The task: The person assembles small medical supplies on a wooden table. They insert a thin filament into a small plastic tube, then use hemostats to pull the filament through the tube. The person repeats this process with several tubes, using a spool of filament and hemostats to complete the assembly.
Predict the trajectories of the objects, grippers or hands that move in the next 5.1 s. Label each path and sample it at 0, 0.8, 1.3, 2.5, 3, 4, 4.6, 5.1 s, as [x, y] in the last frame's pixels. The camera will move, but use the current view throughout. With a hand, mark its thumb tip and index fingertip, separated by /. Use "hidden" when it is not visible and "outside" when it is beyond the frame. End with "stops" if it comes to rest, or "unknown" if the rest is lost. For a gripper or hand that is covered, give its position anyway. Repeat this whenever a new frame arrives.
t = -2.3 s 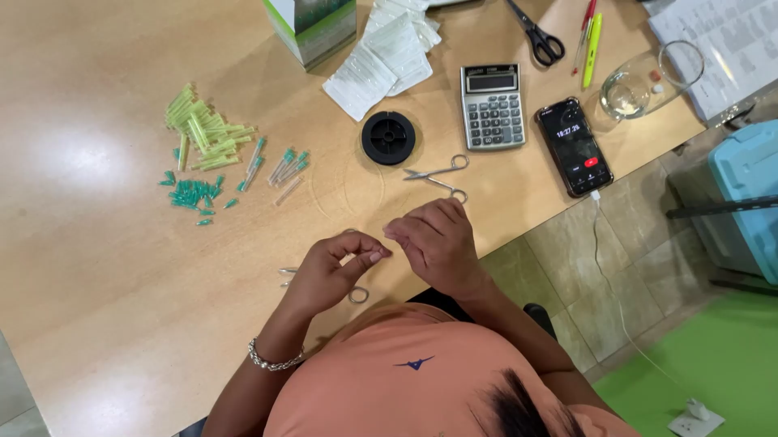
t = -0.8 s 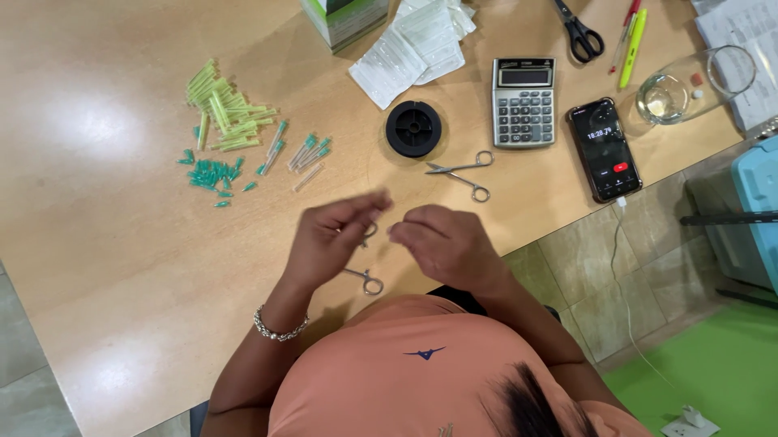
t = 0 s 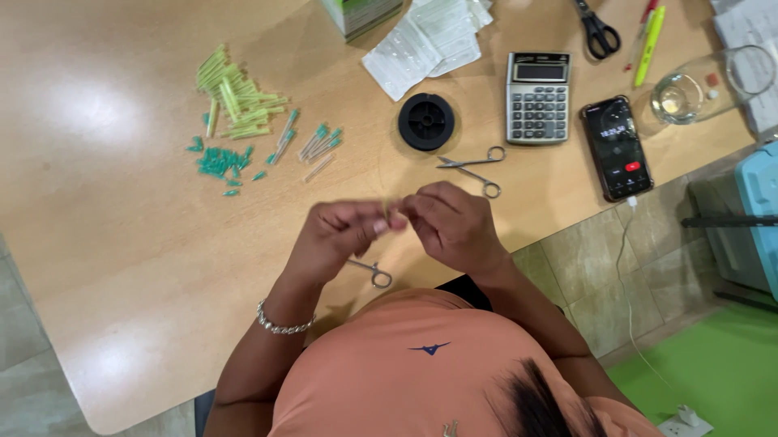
needle with teal hub: hidden hidden hidden hidden hidden hidden [372, 193] [386, 211]
thin yellow-green filament: [389, 208] [387, 202] [389, 192] [386, 191] [396, 211] [394, 204] [382, 200] [389, 208]
left hand: [391, 225]/[394, 204] [389, 213]/[395, 202] [392, 203]/[395, 190] [391, 201]/[385, 178] [393, 220]/[369, 158] [391, 210]/[390, 200] [385, 205]/[386, 202] [381, 211]/[384, 213]
right hand: [405, 206]/[404, 208] [405, 196]/[407, 196] [406, 192]/[403, 199] [405, 201]/[401, 208] [395, 233]/[388, 189] [402, 200]/[403, 201] [378, 224]/[374, 189] [389, 218]/[379, 196]

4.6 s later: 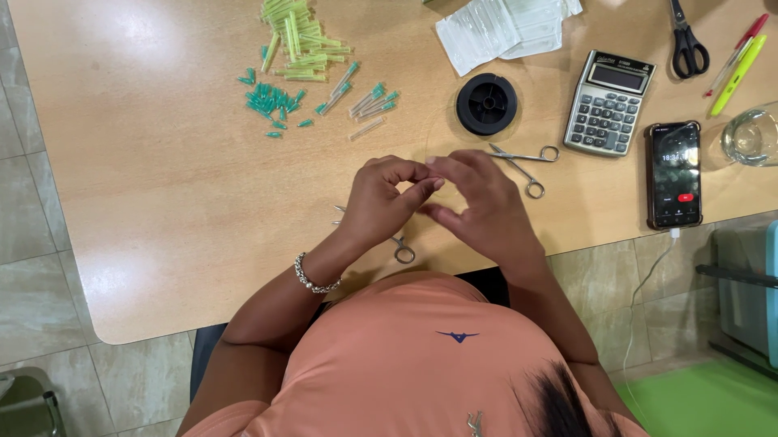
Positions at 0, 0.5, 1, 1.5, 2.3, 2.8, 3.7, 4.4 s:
needle with teal hub: [425, 166] [433, 189] [427, 184] [422, 180] [432, 171] [436, 177] [435, 176] [448, 177]
thin yellow-green filament: [434, 176] [436, 186] [427, 183] [430, 181] [448, 170] [447, 173] [443, 174] [460, 177]
left hand: [435, 182]/[437, 179] [428, 187]/[430, 190] [427, 191]/[430, 186] [422, 175]/[425, 174] [418, 175]/[432, 165] [419, 180]/[435, 171] [421, 178]/[435, 170] [429, 180]/[447, 170]
right hand: [423, 199]/[432, 162] [434, 196]/[431, 171] [431, 190]/[430, 182] [441, 176]/[438, 176] [463, 165]/[462, 167] [462, 167]/[461, 168] [450, 172]/[451, 171] [452, 190]/[466, 149]

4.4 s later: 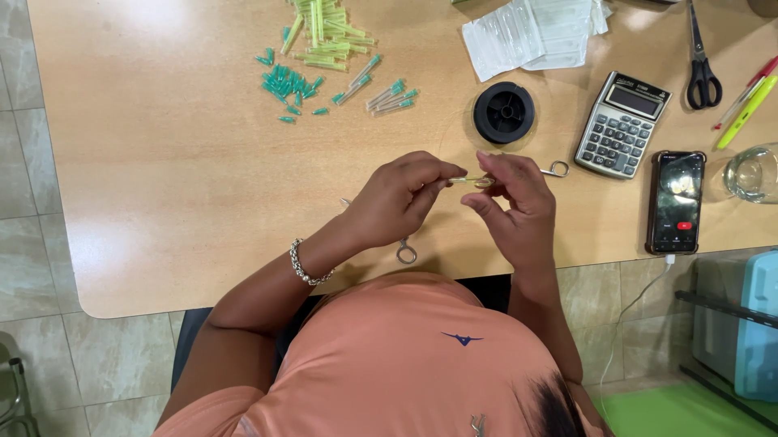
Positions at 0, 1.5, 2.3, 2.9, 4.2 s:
needle with teal hub: [462, 180] [457, 188] [451, 191] [442, 179] [445, 181]
thin yellow-green filament: [474, 181] hidden hidden [449, 175] hidden
left hand: [443, 180]/[463, 172] [455, 197]/[456, 198] [445, 185]/[459, 189] [438, 180]/[447, 180] [362, 74]/[362, 62]
right hand: [464, 193]/[483, 153] [460, 194]/[465, 185] [455, 189]/[463, 186] [452, 174]/[458, 173] [445, 183]/[446, 180]

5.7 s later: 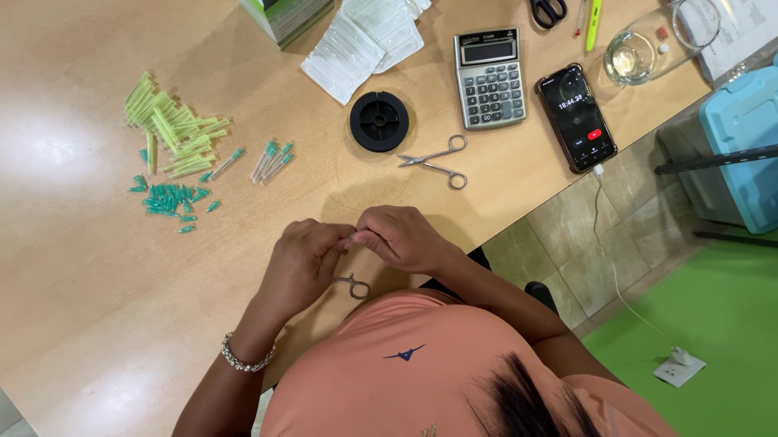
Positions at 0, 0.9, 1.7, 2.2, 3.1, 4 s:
black spool of green filament: [379, 121] [377, 123] [407, 150] [426, 151] [576, 114] [631, 71]
clear plastic needle cap: [345, 242] hidden [270, 190] stops
needle with teal hub: [354, 237] [308, 209] [284, 180] stops
left hand: [345, 243]/[352, 238] [307, 212]/[302, 201] [387, 187]/[388, 173] [303, 159]/[373, 161] [166, 185]/[186, 181] outside
right hand: [356, 231]/[364, 236] [360, 153]/[367, 96] [406, 184]/[422, 105] [435, 154]/[453, 109] [588, 120]/[618, 93] [635, 91]/[622, 69]

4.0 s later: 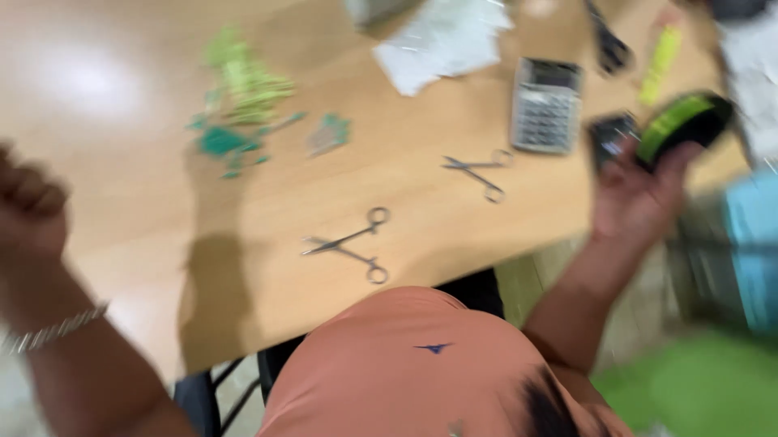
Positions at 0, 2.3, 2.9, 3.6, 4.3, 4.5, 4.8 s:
black spool of green filament: [683, 130] [484, 107] [467, 113] [460, 114] stops
small steel scissors: [475, 171] [475, 171] [475, 171] [475, 171] [469, 180] [470, 190] [475, 196]
left hand: outside [12, 145]/[18, 115] [435, 150]/[432, 149] stops
right hand: [685, 148]/[673, 127] [460, 140]/[487, 94] [446, 139]/[476, 113] [483, 164]/[522, 130] [485, 205]/[488, 173] [491, 208]/[489, 182] [484, 213]/[482, 200]

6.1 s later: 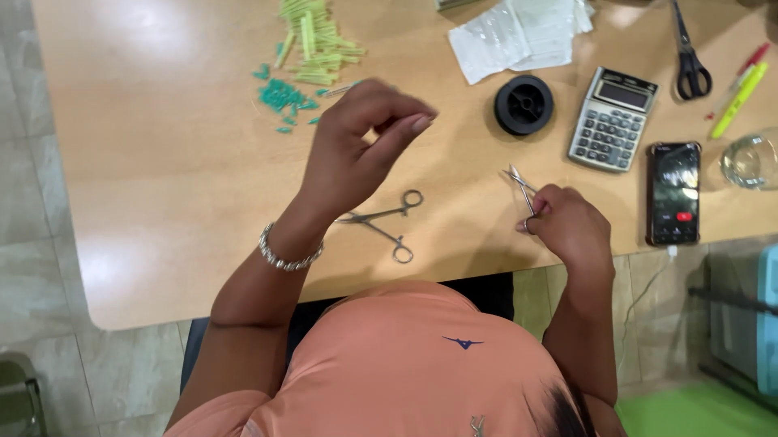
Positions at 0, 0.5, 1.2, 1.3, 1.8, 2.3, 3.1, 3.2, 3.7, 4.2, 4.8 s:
needle with teal hub: [356, 79] [356, 79] [356, 79] [356, 79] [398, 123] [442, 169] [510, 168] [503, 170] [442, 197] [420, 211] [322, 108]
clear plastic needle cap: [339, 90] [339, 90] [339, 90] [339, 90] [382, 126] [432, 168] [408, 138] [406, 135] [394, 120] stops
left hand: [426, 118]/[432, 118] [425, 231]/[430, 228] [339, 172]/[342, 172] [353, 154]/[355, 158] [324, 91]/[338, 94] [433, 170]/[433, 166] [397, 157]/[406, 134] [393, 170]/[416, 132] [422, 189]/[426, 160] [418, 221]/[431, 200] [315, 117]/[313, 99]
right hand: [523, 226]/[540, 219] [421, 239]/[425, 213] [639, 148]/[645, 155] [585, 164]/[601, 157] [510, 175]/[501, 172] [450, 170]/[451, 162] [523, 166]/[527, 167] [512, 172]/[517, 172] [448, 197]/[454, 195] [422, 213]/[428, 209] [406, 198]/[415, 184]

